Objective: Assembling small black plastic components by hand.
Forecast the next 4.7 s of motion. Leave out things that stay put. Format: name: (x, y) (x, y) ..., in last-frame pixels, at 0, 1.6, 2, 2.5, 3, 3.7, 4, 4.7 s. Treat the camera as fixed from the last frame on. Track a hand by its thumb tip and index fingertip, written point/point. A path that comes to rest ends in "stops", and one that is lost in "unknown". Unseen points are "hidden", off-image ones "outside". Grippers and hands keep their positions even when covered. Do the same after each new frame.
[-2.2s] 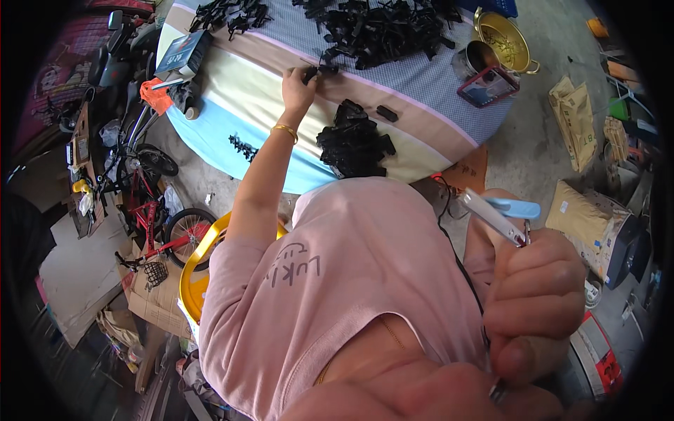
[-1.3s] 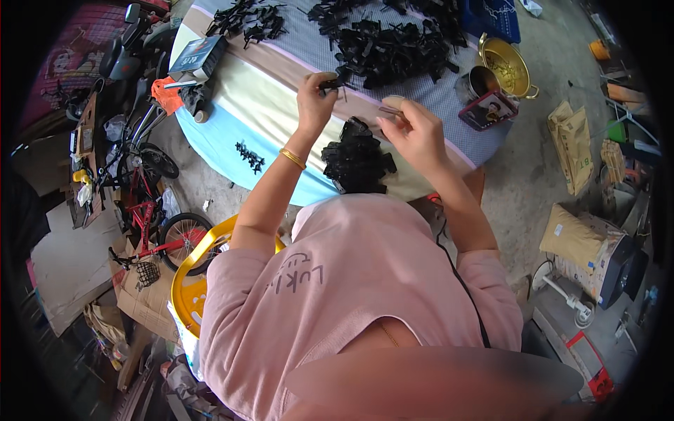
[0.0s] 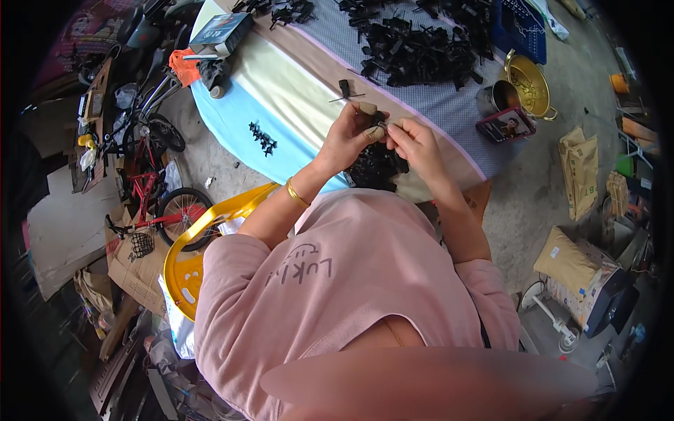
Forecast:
silver nail clipper: (388, 125) (391, 131) (389, 136) (386, 145) (392, 142) (405, 126) (400, 143) (396, 136)
small black plastic part: (376, 120) (374, 130) (377, 133) (371, 142) hidden hidden hidden hidden
small black plastic part: (344, 88) (344, 88) (344, 88) (344, 88) (344, 87) (384, 127) (382, 153) (382, 133)
left hand: (380, 129)/(376, 110) (384, 141)/(385, 125) (385, 146)/(385, 124) (380, 146)/(377, 134) (356, 103)/(360, 89) (376, 125)/(378, 126) (381, 151)/(391, 136) (389, 142)/(390, 126)
right hand: (392, 126)/(388, 134) (392, 136)/(387, 140) (391, 139)/(383, 141) (384, 141)/(378, 145) (388, 144)/(386, 140) (394, 132)/(393, 119) (388, 147)/(383, 137) (394, 138)/(388, 137)

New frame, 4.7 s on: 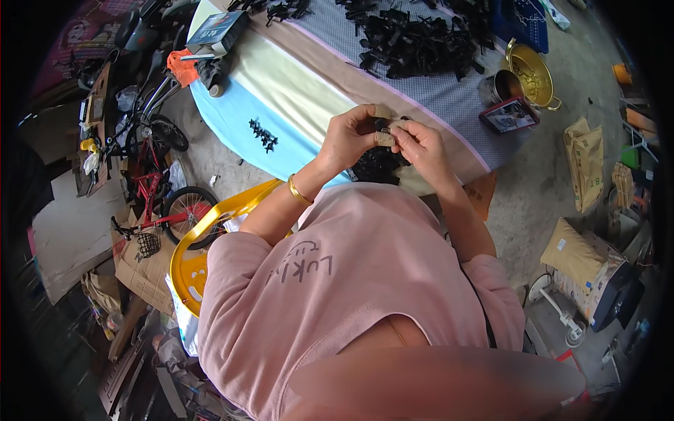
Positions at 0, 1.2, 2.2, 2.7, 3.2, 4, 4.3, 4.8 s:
small black plastic part: (381, 125) (399, 137) (375, 128) (371, 130) (367, 137) hidden hidden hidden
small black plastic part: hidden hidden hidden hidden hidden (378, 107) (381, 118) (384, 123)
left hand: (389, 135)/(389, 119) (377, 157)/(387, 134) (383, 136)/(381, 121) (376, 138)/(374, 119) (376, 142)/(377, 127) (373, 117)/(376, 93) (388, 131)/(386, 98) (390, 135)/(391, 112)
right hand: (394, 130)/(387, 130) (406, 130)/(401, 125) (395, 131)/(390, 131) (389, 127)/(389, 129) (423, 73)/(427, 71) (388, 126)/(384, 120) (407, 123)/(401, 123) (396, 129)/(390, 130)

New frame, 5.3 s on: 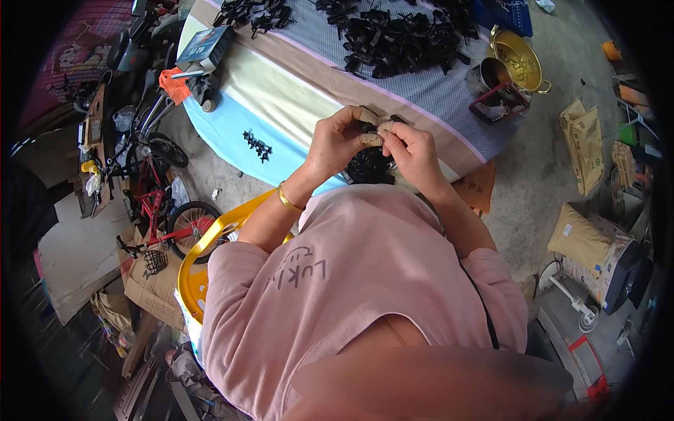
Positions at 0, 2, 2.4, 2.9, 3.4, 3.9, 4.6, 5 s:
silver nail clipper: (381, 132) hidden (387, 135) (429, 92) (413, 102) (425, 112) (416, 149) (420, 155)
small black plastic part: (368, 127) (376, 136) (372, 135) (360, 139) hidden hidden hidden hidden
small black plastic part: hidden hidden hidden hidden hidden (412, 85) (405, 122) (400, 133)
left hand: (375, 139)/(373, 121) (379, 142)/(379, 122) (376, 143)/(375, 128) (366, 147)/(366, 129) (372, 144)/(372, 126) (384, 142)/(373, 125) (410, 135)/(408, 112) (406, 145)/(406, 118)
right hand: (383, 134)/(379, 134) (390, 137)/(385, 137) (387, 139)/(383, 144) (416, 89)/(419, 84) (399, 61)/(402, 68) (407, 84)/(408, 90) (404, 151)/(405, 142) (422, 142)/(414, 140)

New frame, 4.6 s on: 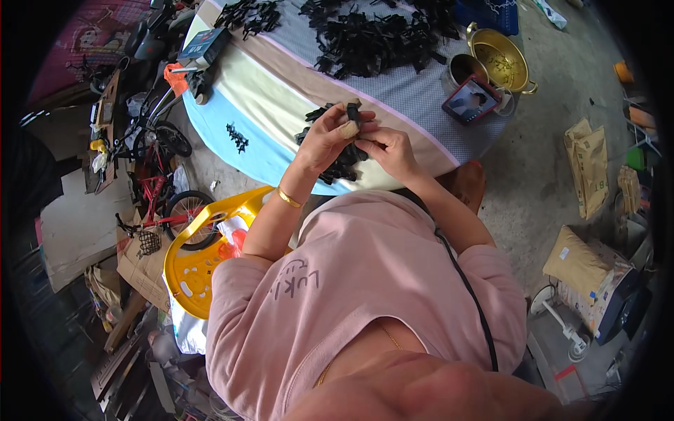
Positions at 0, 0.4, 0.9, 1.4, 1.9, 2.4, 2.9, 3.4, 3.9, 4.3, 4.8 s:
silver nail clipper: (371, 143) (367, 147) (351, 151) (351, 163) (364, 152) (357, 153) (346, 149) (381, 139) (371, 127) (360, 114) (362, 135)
small black plastic part: (353, 114) (346, 124) (334, 134) (331, 147) (325, 138) (338, 144) (327, 140) (326, 134) hidden hidden hidden
small black plastic part: hidden hidden hidden hidden hidden hidden hidden hidden (382, 57) (326, 108) (346, 129)
left hand: (353, 125)/(360, 105) (351, 135)/(354, 110) (342, 140)/(340, 125) (335, 151)/(333, 140) (315, 125)/(331, 117) (346, 156)/(346, 131) (337, 149)/(333, 130) (332, 144)/(330, 123) (331, 132)/(323, 108) (325, 113)/(328, 98) (350, 149)/(343, 117)
right hand: (359, 145)/(360, 136) (369, 133)/(363, 131) (351, 138)/(349, 139) (345, 143)/(342, 148) (350, 152)/(352, 143) (344, 144)/(350, 138) (342, 143)/(337, 146) (358, 106)/(362, 103) (374, 59)/(381, 59) (345, 115)/(347, 112) (347, 138)/(355, 135)

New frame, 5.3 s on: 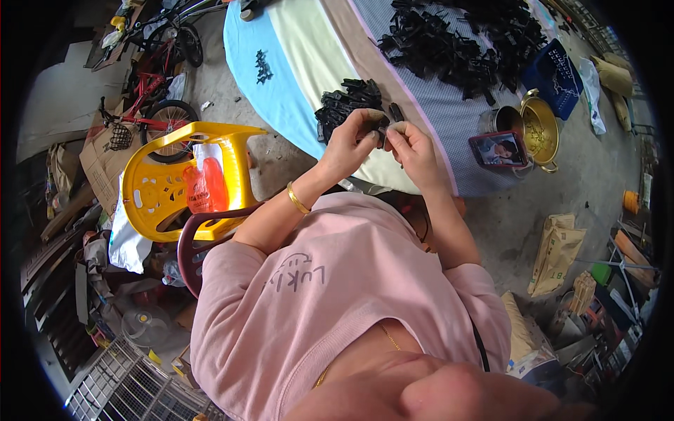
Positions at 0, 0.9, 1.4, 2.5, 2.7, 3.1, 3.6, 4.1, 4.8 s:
silver nail clipper: (391, 141) (365, 149) (414, 159) (405, 160) hidden hidden hidden (411, 151) (409, 144)
small black plastic part: (378, 133) (357, 123) (389, 143) (386, 138) (373, 121) (371, 115) hidden hidden hidden
small black plastic part: hidden hidden hidden hidden hidden (437, 75) (444, 84) (399, 118) (391, 127)
small black plastic part: hidden hidden hidden hidden hidden (437, 99) (421, 95) (423, 104) (426, 121)
left hand: (376, 135)/(379, 117) (361, 124)/(365, 110) (385, 137)/(396, 125) (396, 143)/(392, 130) (379, 135)/(378, 110) (377, 123)/(374, 103) (391, 114)/(386, 91) (406, 139)/(407, 102) (400, 138)/(402, 122)
right hand: (390, 132)/(387, 136) (373, 125)/(368, 130) (399, 148)/(405, 141) (402, 136)/(395, 138) (435, 92)/(440, 84) (435, 76)/(442, 75) (440, 84)/(443, 82) (409, 128)/(408, 128) (406, 134)/(398, 137)

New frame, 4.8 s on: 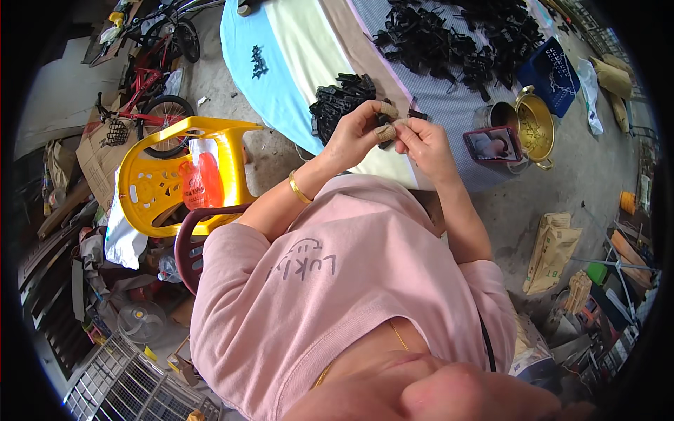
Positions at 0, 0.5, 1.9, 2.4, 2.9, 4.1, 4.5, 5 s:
silver nail clipper: (401, 137) (399, 154) (401, 153) (394, 167) (413, 119) (397, 136) (402, 137) (404, 132)
small black plastic part: (383, 120) (380, 130) (389, 125) (383, 133) (368, 129) hidden hidden hidden
small black plastic part: (417, 115) (417, 115) (417, 115) (417, 115) (405, 113) (380, 124) (377, 115) (388, 131)
left hand: (393, 131)/(394, 115) (389, 136)/(390, 123) (392, 135)/(390, 118) (381, 140)/(387, 123) (377, 114)/(376, 99) (385, 127)/(387, 115) (375, 112)/(384, 100) (392, 145)/(399, 122)
right hand: (398, 127)/(390, 130) (395, 133)/(387, 140) (403, 134)/(397, 138) (392, 137)/(390, 145) (413, 124)/(416, 112) (396, 127)/(392, 135) (397, 137)/(398, 127) (389, 133)/(397, 126)

